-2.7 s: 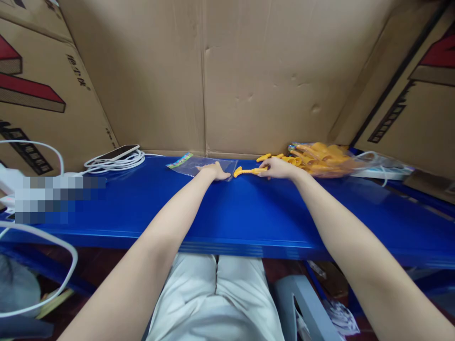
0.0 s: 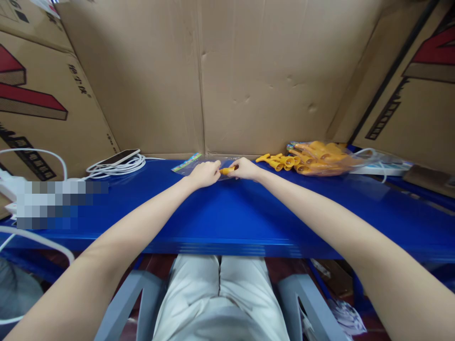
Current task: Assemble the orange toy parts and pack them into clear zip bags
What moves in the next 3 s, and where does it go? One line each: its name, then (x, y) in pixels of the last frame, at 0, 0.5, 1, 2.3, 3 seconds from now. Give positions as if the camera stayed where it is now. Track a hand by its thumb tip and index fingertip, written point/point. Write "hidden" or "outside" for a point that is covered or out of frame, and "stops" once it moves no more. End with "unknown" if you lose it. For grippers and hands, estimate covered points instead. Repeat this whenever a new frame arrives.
clear zip bag with colorful header: (206, 165) (213, 168) hidden (230, 172) (211, 170)
orange toy horn piece: (225, 170) (220, 168) (215, 172) (213, 174) (198, 173)
left hand: (217, 171)/(218, 171) (213, 155)/(207, 158) unknown
right hand: (228, 176)/(228, 175) (224, 170)/(225, 170) (220, 174)/(224, 175) (223, 179)/(218, 170) (264, 171)/(262, 169)

